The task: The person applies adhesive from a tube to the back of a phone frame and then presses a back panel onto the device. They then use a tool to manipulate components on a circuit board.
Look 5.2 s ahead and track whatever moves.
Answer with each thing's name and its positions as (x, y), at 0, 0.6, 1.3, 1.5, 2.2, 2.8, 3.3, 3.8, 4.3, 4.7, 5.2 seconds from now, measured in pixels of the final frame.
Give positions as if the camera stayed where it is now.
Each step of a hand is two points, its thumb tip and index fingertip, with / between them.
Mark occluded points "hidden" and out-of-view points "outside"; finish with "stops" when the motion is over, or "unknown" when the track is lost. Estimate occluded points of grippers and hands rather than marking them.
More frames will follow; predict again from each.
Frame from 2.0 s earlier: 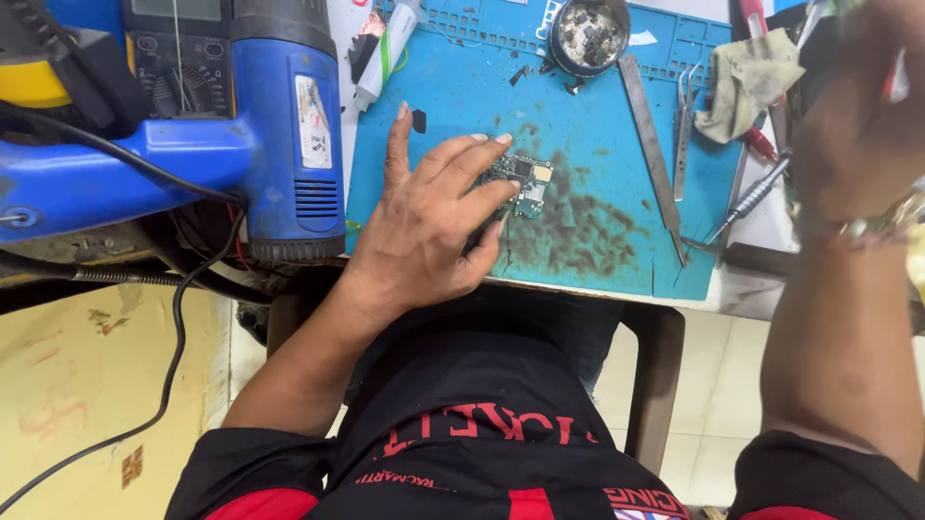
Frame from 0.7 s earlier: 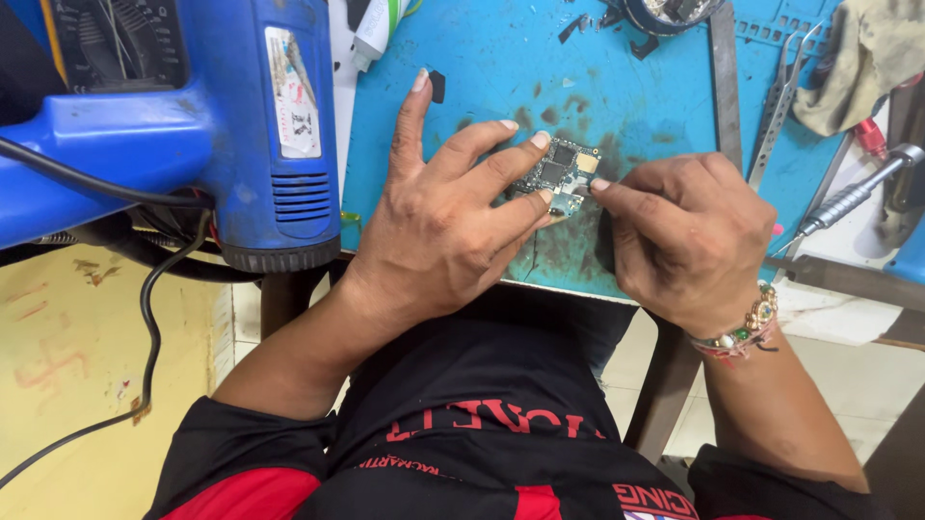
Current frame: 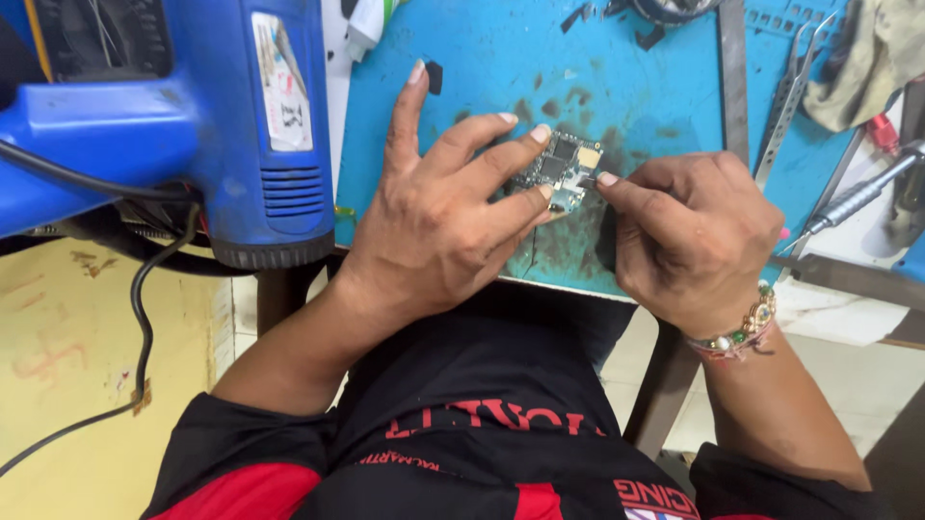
small green circuit board: (561, 170) (560, 176) (562, 176) (563, 176) (563, 174) (563, 177) (545, 220) (572, 226) (572, 177) (561, 187) (584, 157)
pink utility knife: (684, 205) (681, 210) (679, 207) (680, 207) (679, 205) (680, 211) (660, 281) (775, 295) (829, 215) (880, 187) (712, 181)
curved metal tweezers: (789, 101) (789, 101) (789, 101) (789, 101) (789, 101) (789, 101) (789, 101) (789, 101) (789, 101) (828, 26) (834, 86)
flat metal file: (734, 95) (734, 95) (734, 95) (734, 95) (734, 95) (734, 95) (734, 95) (734, 95) (757, 79) (850, 12) (832, 74)
left hand: (538, 218)/(534, 197) (538, 220)/(539, 202) (535, 221)/(535, 204) (535, 221)/(535, 206) (537, 220)/(537, 202) (540, 224)/(539, 203) (554, 264)/(560, 218) (566, 240)/(524, 217) (570, 217)/(577, 107) (548, 235)/(552, 116) (551, 215)/(563, 130)
right hand: (630, 192)/(610, 182) (631, 198)/(601, 175) (627, 196)/(598, 175) (625, 193)/(598, 172) (624, 193)/(597, 172) (620, 196)/(597, 182) (599, 242)/(603, 236) (703, 254)/(732, 245) (771, 189)/(756, 135) (763, 162)/(807, 89) (638, 175)/(630, 158)

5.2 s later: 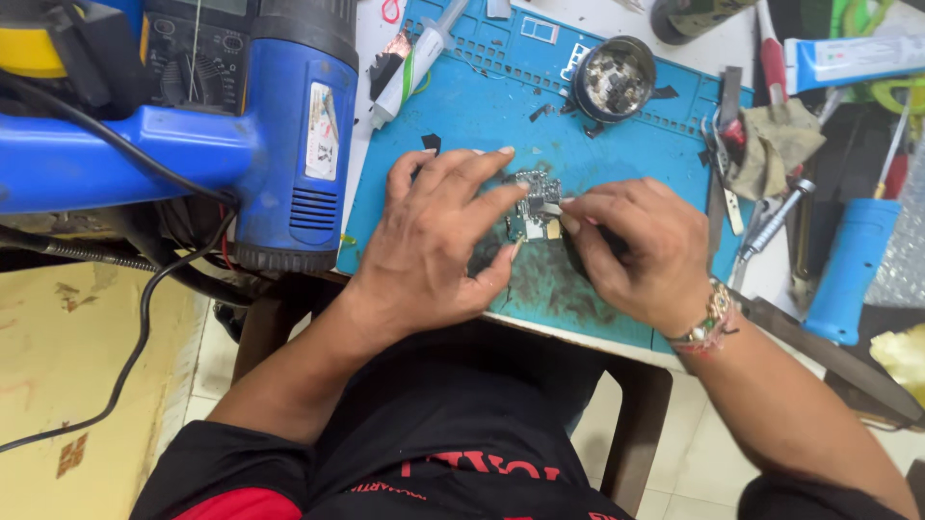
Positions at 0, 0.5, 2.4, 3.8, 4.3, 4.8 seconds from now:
pink utility knife: (629, 227) (626, 223) (619, 222) (629, 222) (652, 198) (645, 208)
left hand: (512, 251)/(518, 186) (510, 258)/(516, 200) (507, 259)/(515, 201) (508, 256)/(516, 200) (537, 255)/(522, 182) (528, 249)/(535, 199)
right hand: (577, 223)/(569, 209) (578, 241)/(554, 219) (572, 242)/(542, 218) (586, 241)/(555, 216) (608, 192)/(595, 173) (595, 214)/(579, 197)

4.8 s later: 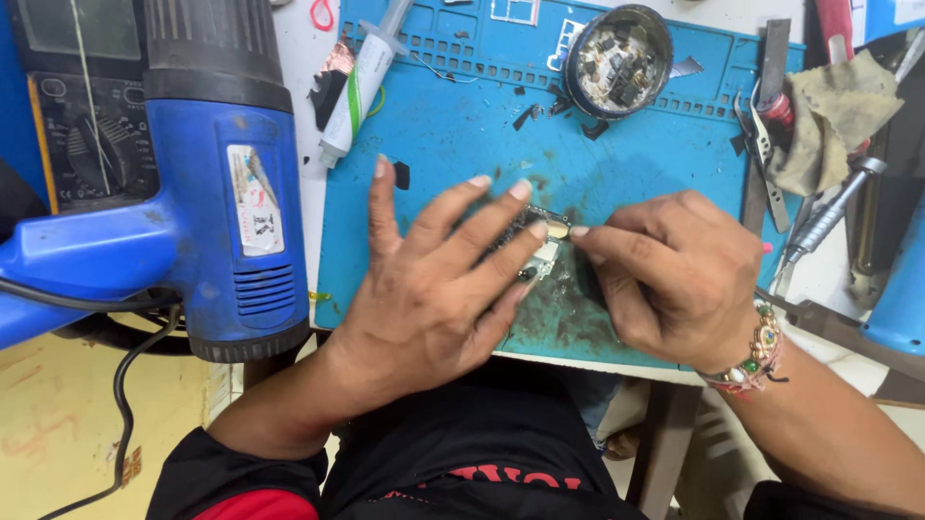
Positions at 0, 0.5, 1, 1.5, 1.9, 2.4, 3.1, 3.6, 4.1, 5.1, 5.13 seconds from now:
small green circuit board: (535, 241) (522, 237) (522, 240) (521, 237) (523, 237) (523, 239) (524, 237) (523, 223) stops
pink utility knife: (665, 240) (660, 246) (658, 250) (650, 248) (648, 247) (644, 250) (641, 250) (629, 266) (655, 241) (652, 249) (652, 249)
left hand: (525, 287)/(533, 230) (525, 283)/(522, 234) (524, 283)/(522, 235) (524, 282)/(521, 234) (523, 281)/(523, 232) (523, 282)/(523, 233) (525, 282)/(524, 231) (515, 287)/(527, 261) (527, 279)/(516, 215) (521, 277)/(518, 230) (521, 278)/(518, 229)
right hand: (605, 242)/(584, 228) (602, 257)/(569, 233) (599, 261)/(564, 238) (593, 261)/(556, 235) (588, 264)/(550, 237) (583, 264)/(547, 235) (578, 264)/(544, 239) (587, 284)/(559, 267) (601, 245)/(575, 228) (880, 183)/(914, 165) (875, 183)/(917, 167)

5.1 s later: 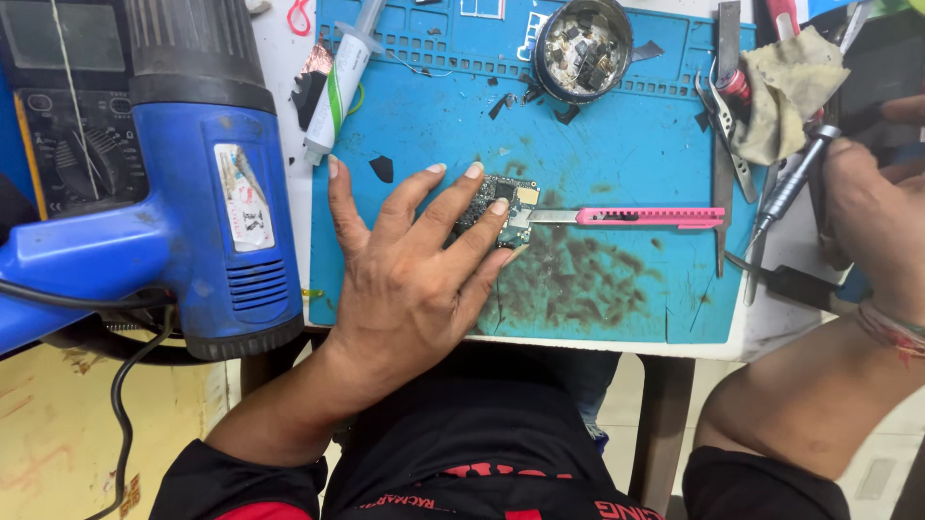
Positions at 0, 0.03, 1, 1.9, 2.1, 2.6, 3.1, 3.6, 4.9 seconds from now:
pink utility knife: (630, 217) (630, 217) (630, 217) (596, 215) (598, 222) (681, 179) (775, 130) (635, 207) (608, 194)
stained beige cloth: (786, 91) (786, 91) (786, 91) (786, 91) (786, 91) (786, 75) (724, 65) (733, 76) (733, 76)
black smartphone: (882, 94) (884, 95) (827, 134) stops
left hand: (506, 256)/(499, 211) (506, 257)/(499, 210) (506, 261)/(501, 212) (504, 267)/(499, 228) (497, 273)/(501, 248) (518, 279)/(483, 262) (511, 277)/(481, 248) (512, 274)/(492, 229) (507, 265)/(487, 224)
right hand: (840, 138)/(869, 118) (835, 139)/(872, 120) (640, 222)/(654, 179) (551, 253)/(523, 226) (553, 267)/(521, 239) (793, 114)/(805, 113) (715, 116)/(734, 90) (575, 216)/(569, 205) (548, 193)/(527, 182)

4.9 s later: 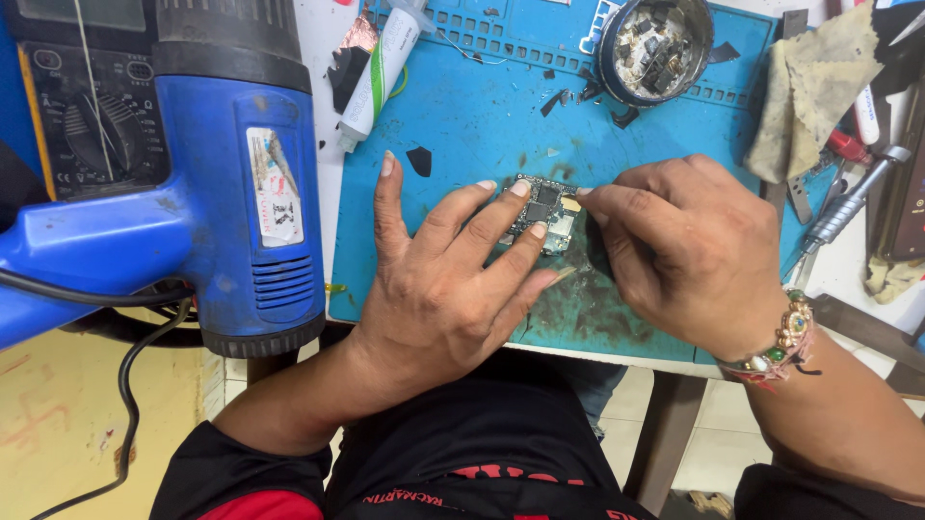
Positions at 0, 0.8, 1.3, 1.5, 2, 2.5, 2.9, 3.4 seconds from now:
pink utility knife: (668, 211) (673, 211) (672, 210) (676, 204) (672, 204) (671, 204) (674, 204) (697, 195)
right hand: (604, 204)/(585, 192) (611, 207)/(597, 195) (607, 200)/(596, 192) (607, 194)/(598, 182) (604, 199)/(593, 184) (600, 199)/(593, 185) (605, 201)/(598, 186) (630, 187)/(621, 158)

